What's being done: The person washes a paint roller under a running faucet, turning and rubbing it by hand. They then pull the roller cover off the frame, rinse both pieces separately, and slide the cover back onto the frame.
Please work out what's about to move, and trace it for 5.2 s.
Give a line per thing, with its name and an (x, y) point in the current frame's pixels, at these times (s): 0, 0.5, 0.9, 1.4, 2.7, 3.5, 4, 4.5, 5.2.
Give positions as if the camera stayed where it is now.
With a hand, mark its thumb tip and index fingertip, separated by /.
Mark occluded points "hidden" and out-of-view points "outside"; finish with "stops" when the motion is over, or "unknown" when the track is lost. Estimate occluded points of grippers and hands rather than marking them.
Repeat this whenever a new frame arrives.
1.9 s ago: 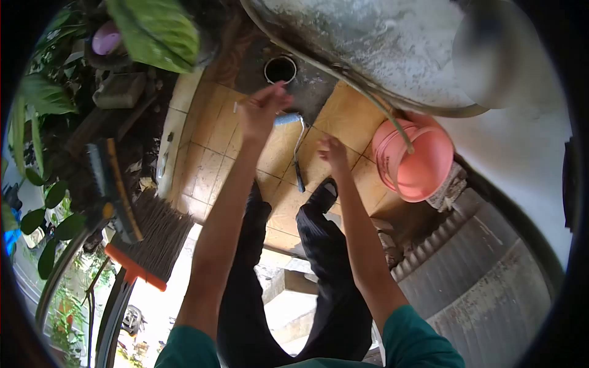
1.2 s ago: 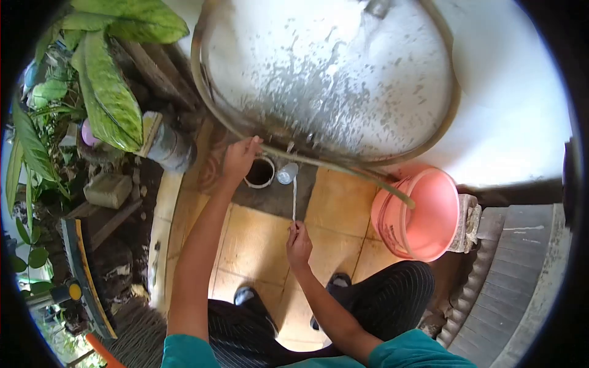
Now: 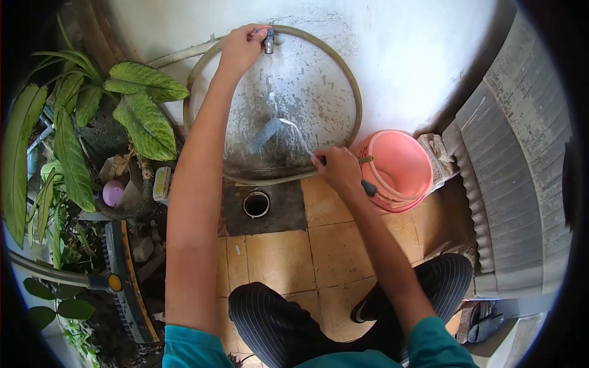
small paint roller with blue cover and black handle: (306, 147) (324, 128) (323, 125) (327, 126) (321, 135) (320, 131) (311, 163) (309, 164) (320, 165)
left hand: (266, 31)/(269, 28) (264, 32)/(267, 28) (264, 32)/(266, 28) (263, 32)/(264, 28) (279, 128)/(269, 121) (266, 120)/(278, 133) (271, 132)/(264, 121) (282, 116)/(270, 116) (293, 113)/(279, 90)
right hand: (317, 157)/(320, 154) (335, 140)/(335, 138) (334, 139)/(333, 135) (335, 138)/(334, 135) (337, 151)/(341, 148) (337, 149)/(340, 143) (323, 183)/(334, 198) (322, 174)/(332, 189) (329, 179)/(337, 207)

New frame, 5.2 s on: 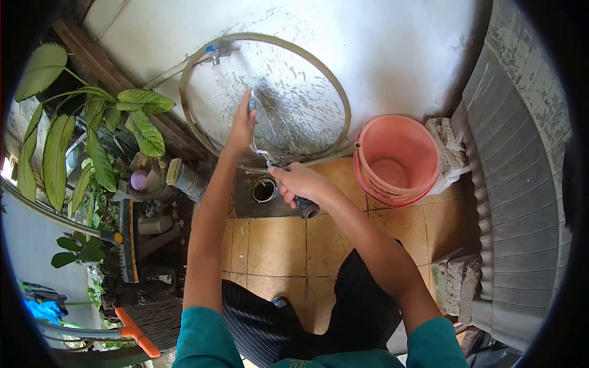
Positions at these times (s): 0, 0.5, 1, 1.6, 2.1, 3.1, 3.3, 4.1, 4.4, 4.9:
left hand: (255, 109)/(243, 90) (237, 112)/(245, 112) (248, 125)/(235, 104) (226, 106)/(243, 117) (257, 121)/(250, 108) (261, 104)/(256, 109) (260, 108)/(253, 106) (249, 107)/(246, 114) (253, 106)/(250, 113) (255, 100)/(254, 108)
right hand: (270, 167)/(281, 194) (270, 174)/(287, 195) (272, 168)/(289, 188) (266, 171)/(282, 189) (274, 167)/(287, 184) (270, 173)/(285, 186) (275, 170)/(290, 184) (273, 177)/(289, 189) (274, 174)/(291, 186) (272, 168)/(278, 177)

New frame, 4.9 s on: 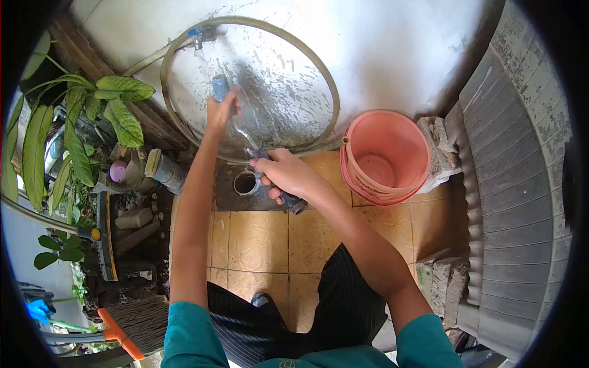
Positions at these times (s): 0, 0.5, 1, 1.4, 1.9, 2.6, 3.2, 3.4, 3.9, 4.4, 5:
left hand: (239, 88)/(237, 97) (237, 72)/(229, 93) (233, 77)/(232, 82) (238, 80)/(232, 92) (232, 87)/(228, 93) (218, 71)/(219, 89) (224, 77)/(231, 85) (231, 80)/(236, 83) (241, 81)/(235, 98) (229, 85)/(229, 96) (232, 82)/(235, 93)

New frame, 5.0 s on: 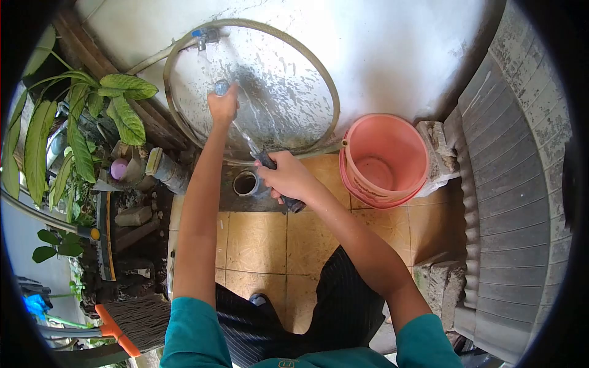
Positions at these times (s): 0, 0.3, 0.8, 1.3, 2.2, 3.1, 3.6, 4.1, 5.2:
small paint roller with blue cover and black handle: (248, 139) (246, 134) (240, 137) (243, 136) (242, 128) (245, 131) (248, 131) (250, 132) (242, 131)
left hand: (234, 83)/(237, 95) (232, 80)/(232, 90) (225, 79)/(223, 90) (229, 83)/(227, 94) (218, 57)/(227, 65) (228, 88)/(232, 87) (230, 91)/(235, 93) (226, 95)/(231, 91) (201, 75)/(229, 78)
right hand: (259, 169)/(267, 176) (254, 160)/(260, 170) (251, 170)/(258, 175) (255, 171)/(261, 175) (251, 156)/(255, 157) (256, 154)/(262, 160) (258, 153)/(264, 159) (260, 154)/(265, 160) (255, 157)/(259, 161)

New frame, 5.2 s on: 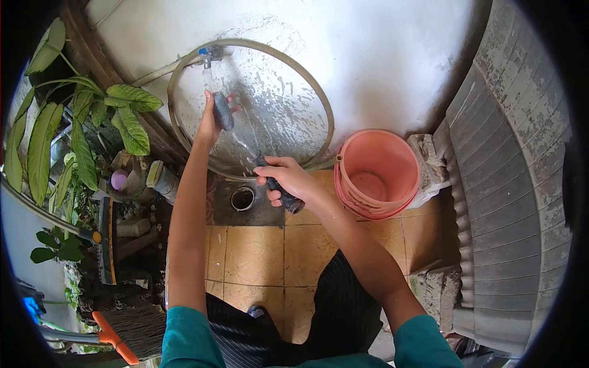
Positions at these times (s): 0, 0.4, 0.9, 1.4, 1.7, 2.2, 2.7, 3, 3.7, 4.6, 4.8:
small paint roller with blue cover and black handle: (244, 145) (245, 149) (243, 152) (243, 151) (247, 150) (245, 142) (243, 141) (243, 149) (252, 172) (238, 184) (241, 180)
left hand: (205, 91)/(231, 95) (215, 99)/(232, 104) (236, 97)/(230, 114) (230, 101)/(227, 111) (236, 105)/(234, 113) (207, 59)/(199, 52) (203, 46)/(205, 46) (190, 71)/(198, 73) (227, 132)/(235, 132) (219, 137)/(219, 149) (223, 136)/(227, 140)
right hand: (258, 169)/(261, 173) (257, 170)/(261, 175) (255, 174)/(259, 179) (255, 172)/(259, 176) (257, 172)/(262, 177) (255, 168)/(257, 170) (255, 170)/(258, 174) (256, 174)/(260, 178) (265, 182)/(268, 186) (239, 203)/(244, 207) (243, 198)/(247, 201)

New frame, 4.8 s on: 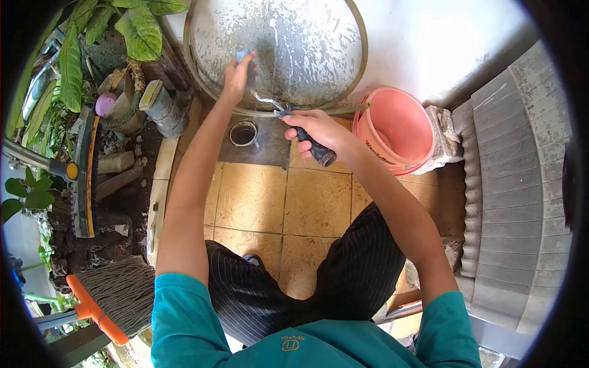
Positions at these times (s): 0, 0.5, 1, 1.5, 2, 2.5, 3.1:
left hand: (254, 53)/(253, 60) (239, 44)/(238, 58) (226, 50)/(233, 62) (254, 64)/(254, 67) (243, 61)/(240, 73) (246, 60)/(244, 70) (260, 73)/(244, 68)
right hand: (284, 118)/(286, 124) (284, 127)/(284, 131) (280, 129)/(281, 135) (287, 117)/(289, 122) (282, 118)/(289, 122) (284, 115)/(284, 120) (293, 131)/(302, 137)

